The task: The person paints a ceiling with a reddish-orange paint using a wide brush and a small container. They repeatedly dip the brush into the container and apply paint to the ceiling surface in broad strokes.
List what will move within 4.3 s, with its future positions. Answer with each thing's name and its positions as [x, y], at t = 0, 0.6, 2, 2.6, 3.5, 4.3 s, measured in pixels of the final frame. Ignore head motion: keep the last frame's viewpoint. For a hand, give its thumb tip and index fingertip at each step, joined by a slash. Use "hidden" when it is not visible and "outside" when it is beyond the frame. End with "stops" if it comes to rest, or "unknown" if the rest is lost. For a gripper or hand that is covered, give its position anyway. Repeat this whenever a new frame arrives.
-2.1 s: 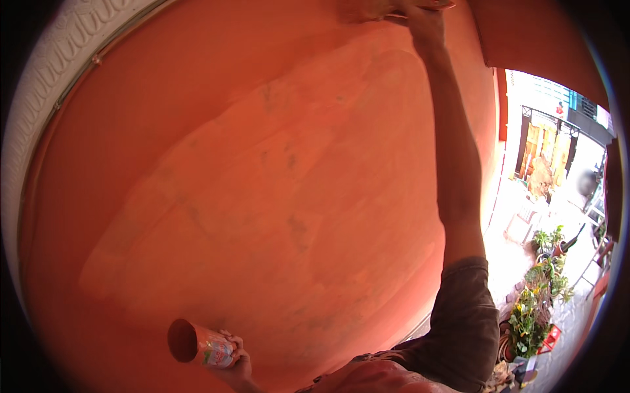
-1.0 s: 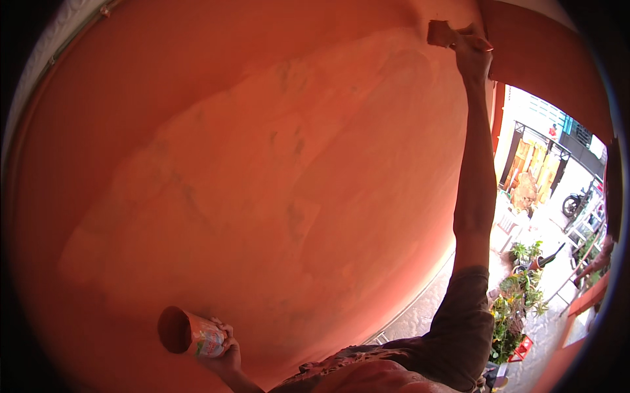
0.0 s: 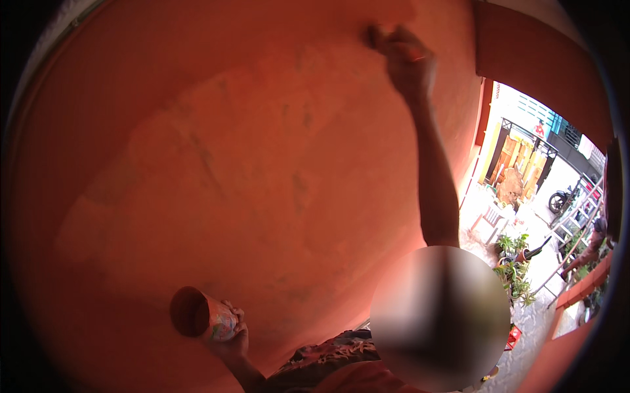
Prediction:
wide paintbrush: [392, 43] [402, 63] [300, 300] [288, 286] [292, 286] [289, 293]
small paint container: [203, 314] [214, 312] [307, 305] [307, 302] [314, 301] [325, 304]
left hand: [204, 321]/[213, 299] [202, 318]/[221, 297] [284, 296]/[304, 291] [284, 286]/[303, 277] [287, 291]/[310, 283] [300, 293]/[322, 289]
right hand: [387, 40]/[391, 43] [410, 59]/[412, 63] [295, 308]/[298, 302] [277, 294]/[288, 286] [281, 291]/[291, 286] [291, 296]/[290, 291]

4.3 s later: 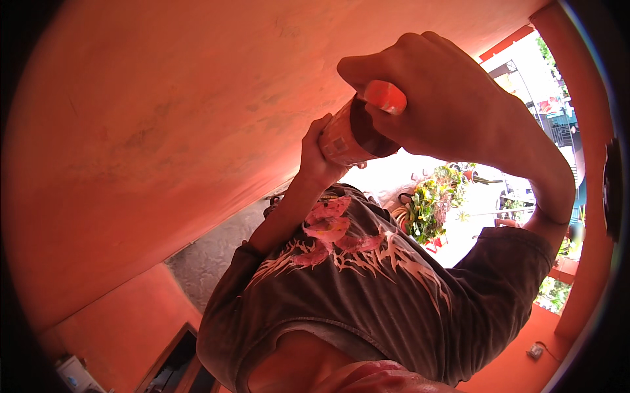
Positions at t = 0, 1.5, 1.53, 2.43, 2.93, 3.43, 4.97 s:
wide paintbrush: [380, 100] [392, 125] [388, 125] [382, 82] [357, 100] [363, 85] [349, 72]
small paint container: [354, 135] [361, 149] [361, 149] [344, 131] [340, 136] [347, 133] [305, 121]
left hand: [318, 112]/[354, 112] [324, 121]/[351, 119] [322, 121]/[349, 119] [304, 119]/[332, 111] [304, 118]/[332, 115] [307, 117]/[337, 113] [270, 113]/[302, 99]
right hand: [379, 106]/[389, 95] [416, 129]/[408, 129] [413, 127]/[408, 127] [353, 95]/[380, 92] [361, 116]/[361, 92] [374, 120]/[376, 101] [389, 50]/[377, 50]

